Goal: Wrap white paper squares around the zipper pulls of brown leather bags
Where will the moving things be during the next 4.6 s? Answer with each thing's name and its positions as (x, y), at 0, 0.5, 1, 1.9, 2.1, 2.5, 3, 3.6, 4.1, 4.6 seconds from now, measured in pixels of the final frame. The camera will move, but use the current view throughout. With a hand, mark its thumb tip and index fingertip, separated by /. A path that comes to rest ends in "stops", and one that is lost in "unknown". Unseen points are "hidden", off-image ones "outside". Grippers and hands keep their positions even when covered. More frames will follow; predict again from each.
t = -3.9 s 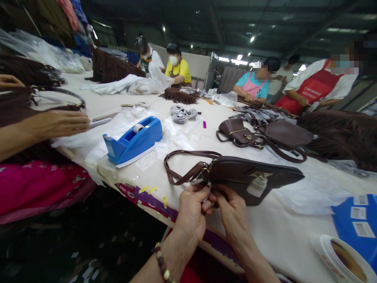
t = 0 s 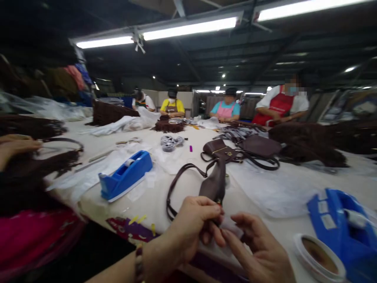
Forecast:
white paper square: (231, 230) (229, 251) (229, 248) (220, 240) (222, 238) (223, 228) (223, 228) (222, 235) (220, 239) (227, 235)
left hand: (228, 211)/(229, 215) (228, 210)/(231, 215) (230, 212)/(233, 220) (228, 210)/(227, 218) (229, 210)/(228, 219) (224, 198)/(222, 219) (219, 199)/(218, 216) (220, 206)/(218, 215) (221, 205)/(218, 214) (226, 209)/(220, 215)
right hand: (234, 236)/(234, 225) (237, 242)/(230, 239) (223, 235)/(229, 234) (215, 225)/(224, 225) (216, 223)/(226, 226) (219, 216)/(228, 220) (218, 209)/(226, 215) (221, 223)/(225, 220) (223, 233)/(217, 238) (220, 232)/(223, 244)

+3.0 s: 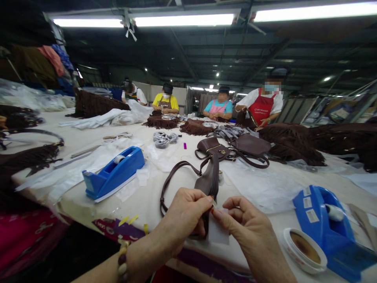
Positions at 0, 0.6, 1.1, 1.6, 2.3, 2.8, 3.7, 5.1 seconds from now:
brown leather bag: (207, 181) (208, 182) (210, 184) (211, 185) (210, 184) (210, 185) (219, 181) (218, 178)
white paper square: (219, 226) (218, 234) (215, 237) (221, 233) (220, 224) (223, 216) (228, 219) (213, 213)
left hand: (215, 197)/(213, 215) (215, 204)/(213, 213) (216, 203)/(213, 212) (221, 207)/(215, 214) (212, 200)/(210, 209) (223, 211)/(217, 221) (229, 207)/(221, 210) (221, 208)/(217, 208)
right hand: (215, 208)/(221, 213) (217, 222)/(219, 218) (218, 231)/(212, 237) (215, 231)/(217, 242) (215, 217)/(213, 224) (224, 204)/(218, 210) (226, 202)/(222, 207) (217, 204)/(217, 213)

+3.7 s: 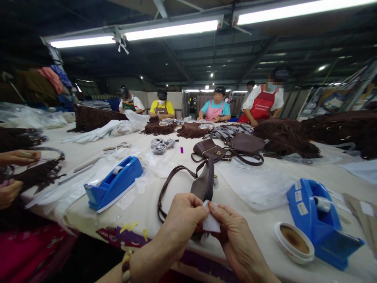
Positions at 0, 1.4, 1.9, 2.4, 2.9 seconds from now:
white paper square: (211, 219) (199, 214) (196, 212) (198, 211) (198, 205)
left hand: (212, 208)/(206, 211) (205, 209)/(203, 209) (203, 210)/(201, 208) (199, 211)/(205, 217) (198, 207)/(201, 220)
right hand: (209, 204)/(207, 208) (204, 206)/(205, 214) (209, 203)/(201, 205) (208, 201)/(203, 212) (205, 200)/(199, 208)

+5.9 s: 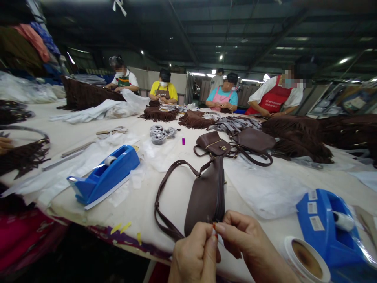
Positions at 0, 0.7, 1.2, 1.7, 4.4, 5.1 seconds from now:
brown leather bag: (206, 198) (212, 196) (214, 199) (216, 209) hidden hidden
white paper square: (214, 231) (215, 234) (212, 239) (203, 258) hidden hidden
right hand: (215, 222)/(229, 239) (216, 223)/(228, 239) (221, 232)/(218, 232) (208, 235)/(209, 244) (179, 208)/(170, 219) (187, 223)/(174, 215)

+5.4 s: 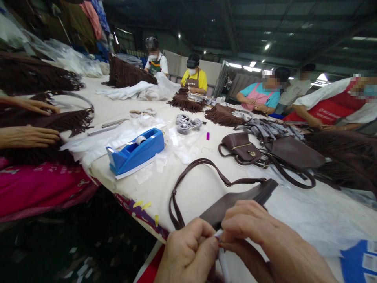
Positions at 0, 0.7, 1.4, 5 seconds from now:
brown leather bag: (233, 206) (255, 233) (262, 239) hidden
white paper square: (218, 237) (210, 251) (213, 253) hidden
left hand: (219, 238)/(217, 253) (220, 253)/(220, 255) (225, 257)/(220, 262) unknown
right hand: (229, 234)/(229, 253) (234, 262)/(230, 260) (248, 256)/(233, 248) unknown

